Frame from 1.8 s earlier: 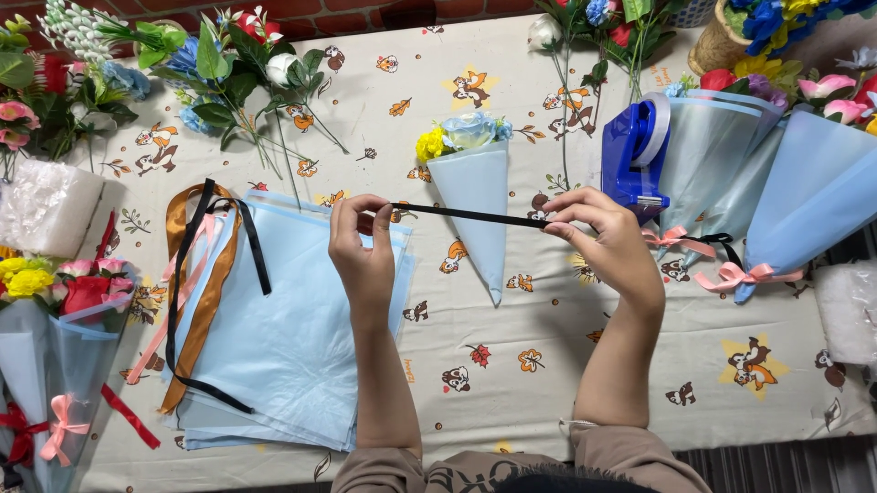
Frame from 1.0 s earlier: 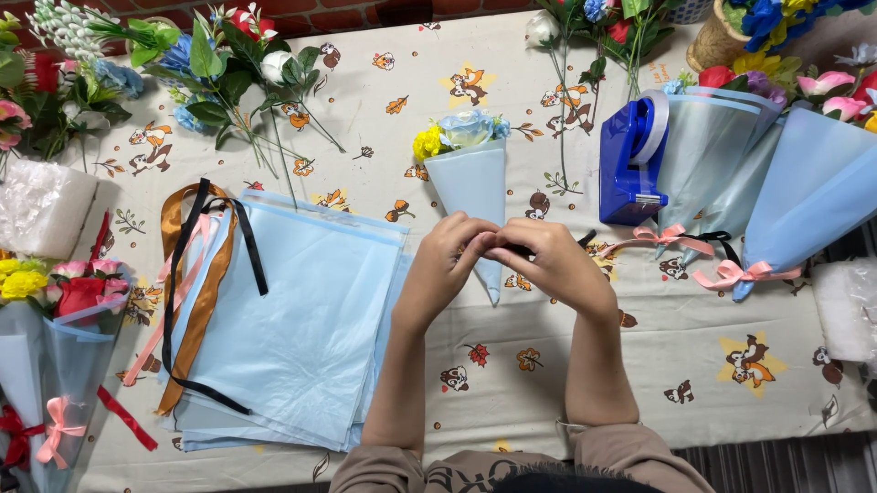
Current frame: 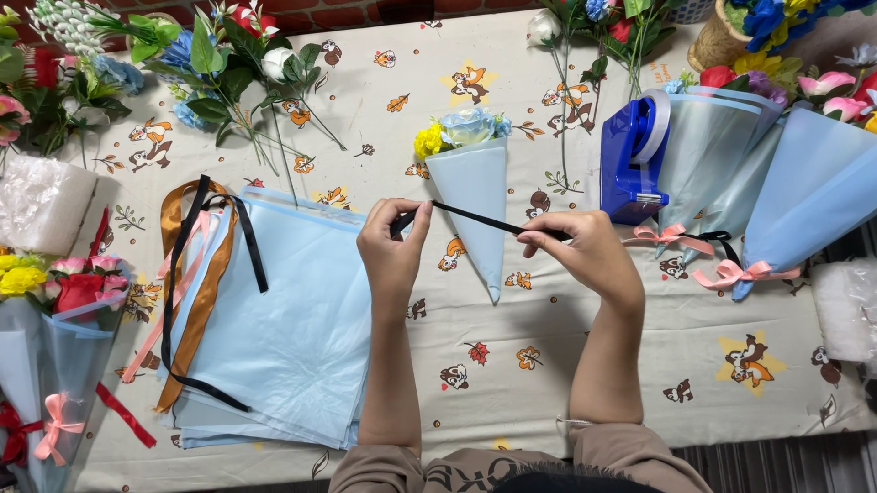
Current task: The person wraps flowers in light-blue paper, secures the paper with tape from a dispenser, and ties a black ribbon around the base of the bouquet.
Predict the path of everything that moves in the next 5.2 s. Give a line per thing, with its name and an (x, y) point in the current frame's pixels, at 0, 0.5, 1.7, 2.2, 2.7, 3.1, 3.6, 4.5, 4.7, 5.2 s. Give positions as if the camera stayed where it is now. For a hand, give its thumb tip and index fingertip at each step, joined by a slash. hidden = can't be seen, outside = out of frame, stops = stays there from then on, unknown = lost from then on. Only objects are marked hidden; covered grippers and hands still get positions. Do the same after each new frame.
black satin ribbon: (480, 219) (466, 211) (482, 230) (491, 261) (491, 246) (496, 218) (472, 220) (478, 222) (474, 222) (496, 199)
left hand: (430, 204)/(426, 209) (362, 197)/(361, 205) (470, 232)/(473, 232) (469, 267)/(464, 263) (464, 250)/(464, 252) (452, 225)/(458, 229) (431, 211)/(427, 210) (464, 200)/(485, 182) (479, 204)/(486, 183) (488, 180)/(497, 184)
right hand: (524, 233)/(518, 241) (555, 227)/(547, 233) (498, 230)/(494, 232) (512, 260)/(511, 256) (507, 243)/(518, 239) (503, 216)/(512, 213) (524, 211)/(534, 213) (505, 242)/(495, 180) (513, 210)/(507, 188) (494, 187)/(497, 183)

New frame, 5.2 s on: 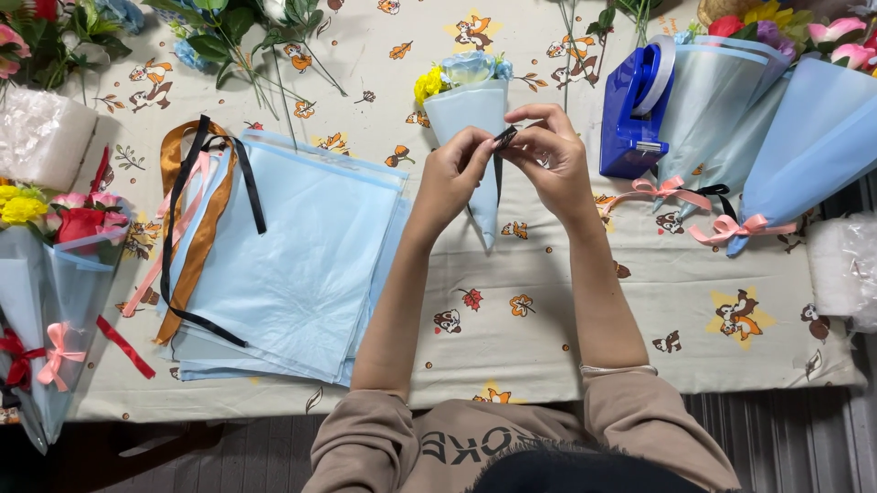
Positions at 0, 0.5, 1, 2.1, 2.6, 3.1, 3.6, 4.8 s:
black satin ribbon: (497, 162) (497, 156) (486, 154) (500, 200) (497, 198) (493, 178) stops
left hand: (490, 142)/(499, 147) (500, 152)/(505, 160) (474, 143)/(489, 145) (494, 183)/(498, 183) (501, 188)/(505, 186) (489, 177)/(490, 179) stops
right hand: (496, 149)/(499, 145) (500, 145)/(502, 130) (505, 160)/(507, 142) (497, 197)/(497, 183) (500, 191)/(485, 180) (492, 185)/(488, 170) (497, 187)/(491, 172) (502, 182)/(494, 171)

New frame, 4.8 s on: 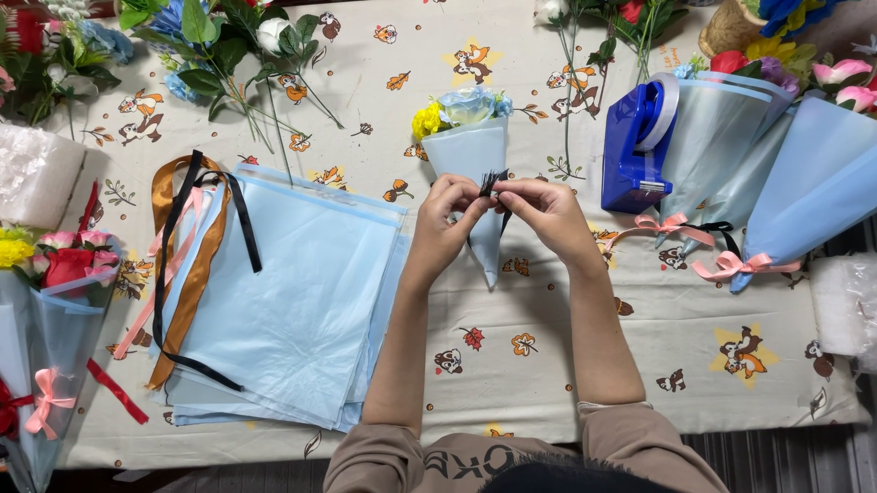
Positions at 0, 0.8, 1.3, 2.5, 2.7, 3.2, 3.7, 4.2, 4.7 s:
black satin ribbon: (493, 196) (491, 198) (490, 208) (480, 203) (480, 201) (489, 201) (494, 219) stops
small light-blue wrapped bouquet with yellow and blue flowers: (467, 163) (469, 145) (466, 138) (455, 118) (455, 114) (462, 113) (468, 127) stops
left hand: (487, 199)/(486, 199) (443, 200)/(456, 211) (405, 208)/(416, 216) (396, 188)/(398, 194) (393, 189)/(395, 196) (398, 191)/(401, 195) (414, 198)/(419, 204) (436, 200)/(443, 216) (436, 196)/(438, 194)
right hand: (502, 199)/(493, 188) (547, 166)/(549, 146) (572, 158)/(577, 139) (599, 148)/(616, 128) (608, 146)/(627, 133) (635, 142)/(649, 138) (582, 163)/(569, 151) (527, 206)/(517, 214) (526, 207)/(526, 205)

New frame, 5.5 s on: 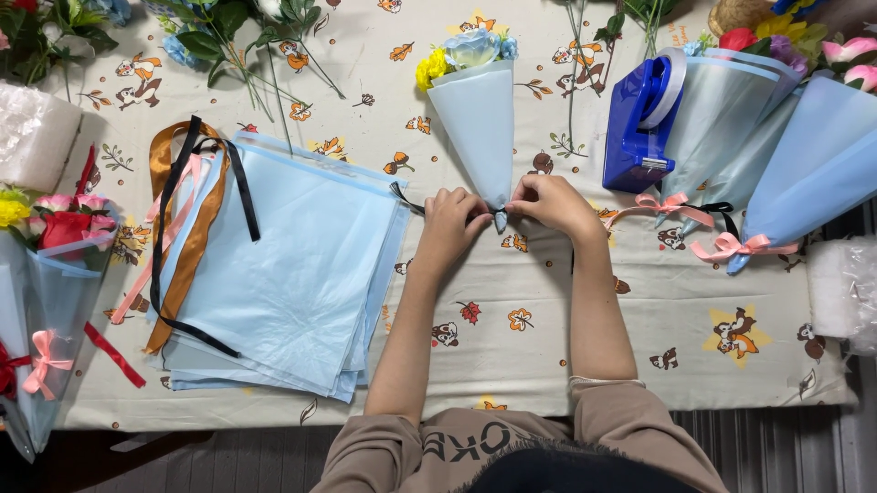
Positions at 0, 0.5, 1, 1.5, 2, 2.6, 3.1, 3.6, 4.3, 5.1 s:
black satin ribbon: (499, 211) (499, 212) (501, 215) (501, 215) (501, 215) (502, 215) (501, 223) (504, 214) (506, 208) (505, 186)
small light-blue wrapped bouquet with yellow and blue flowers: (476, 116) (478, 119) (479, 121) (480, 121) (479, 120) (482, 120) (481, 120) (482, 114) (482, 114) (477, 93)
left hand: (490, 220)/(484, 214) (490, 215)/(484, 214) (491, 214)/(484, 217) (492, 215)/(484, 218) (493, 215)/(483, 219) (494, 226)/(486, 230) (508, 309)/(504, 315) (486, 252)/(485, 274) (494, 217)/(485, 216) (493, 196)/(495, 199)
right hand: (508, 210)/(514, 209) (510, 213)/(515, 213) (510, 217)/(516, 217) (510, 217)/(516, 217) (510, 218)/(516, 218) (511, 217)/(517, 217) (512, 219)/(517, 219) (540, 208)/(538, 214) (539, 219)/(539, 226) (516, 182)/(523, 187)

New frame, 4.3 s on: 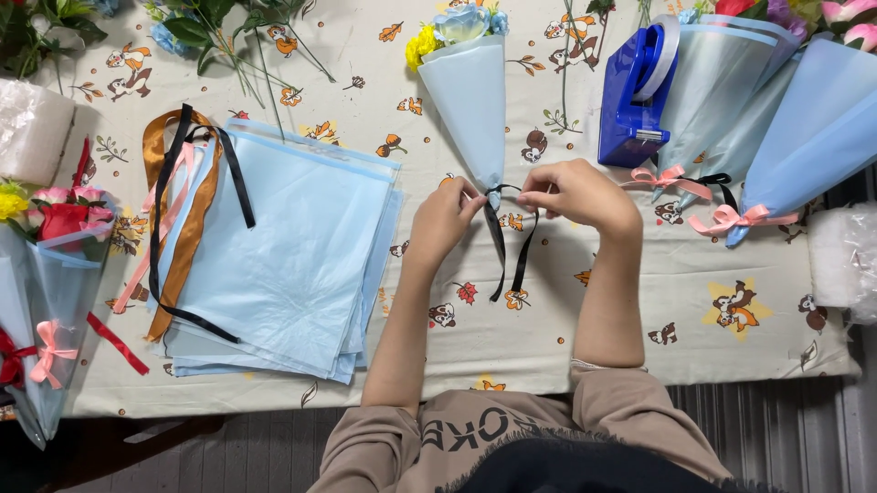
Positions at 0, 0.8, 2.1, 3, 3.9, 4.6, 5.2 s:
black satin ribbon: (495, 190) (495, 169) (505, 173) (505, 179) (504, 173) (506, 181) (506, 183)
small light-blue wrapped bouquet with yellow and blue flowers: (467, 92) (461, 73) (492, 75) (489, 83) (484, 78) (482, 89) (479, 91)
left hand: (484, 201)/(475, 199) (483, 179)/(485, 182) (487, 179)/(492, 181) (488, 185)/(492, 186) (491, 183)/(492, 179) (463, 213)/(460, 208) (432, 185)/(427, 174)
right hand: (528, 200)/(528, 208) (506, 164)/(512, 169) (518, 166)/(521, 171) (521, 177)/(521, 179) (520, 170)/(519, 173) (521, 176)/(522, 179) (520, 181)/(521, 183)

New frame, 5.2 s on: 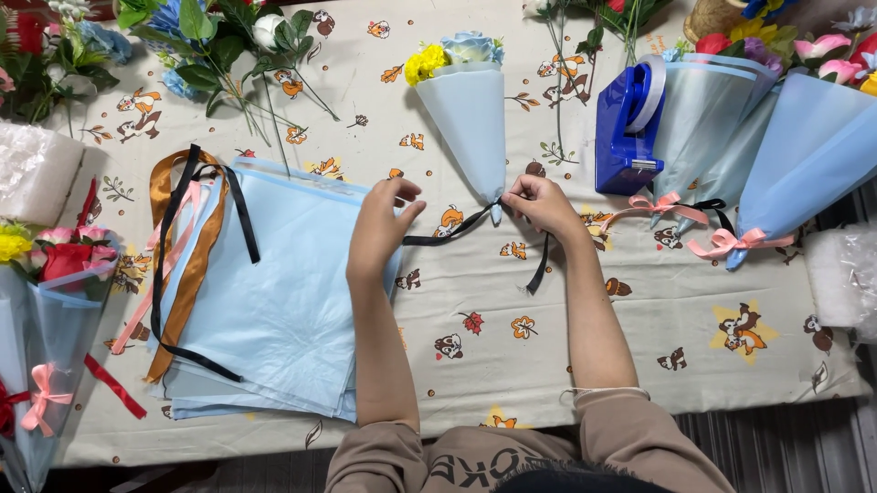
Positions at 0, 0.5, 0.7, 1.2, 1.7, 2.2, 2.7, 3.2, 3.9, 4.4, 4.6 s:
black satin ribbon: (495, 203) (495, 202) (495, 203) (494, 201) (493, 202) (493, 204) (493, 203) (491, 206) (487, 188) (479, 189) (487, 189)
small light-blue wrapped bouquet with yellow and blue flowers: (466, 119) (464, 117) (465, 117) (464, 116) (463, 117) (464, 118) (462, 119) (460, 118) (451, 108) stops
left hand: (424, 205)/(420, 195) (482, 207)/(476, 208) (481, 216)/(476, 214) (483, 211)/(473, 202) (486, 206)/(480, 210) (483, 234)/(484, 222) (463, 244)/(470, 232) (487, 227)/(489, 219) (481, 192)/(487, 187) (466, 190)/(474, 189) (458, 205)/(475, 213)
right hand: (508, 201)/(509, 203) (507, 200)/(508, 201) (507, 200)/(507, 201) (507, 200)/(507, 201) (506, 201)/(507, 202) (506, 202)/(506, 203) (505, 202)/(507, 203) (502, 199)/(504, 201) (496, 191)/(496, 183) (490, 193)/(487, 177) (496, 190)/(493, 173)

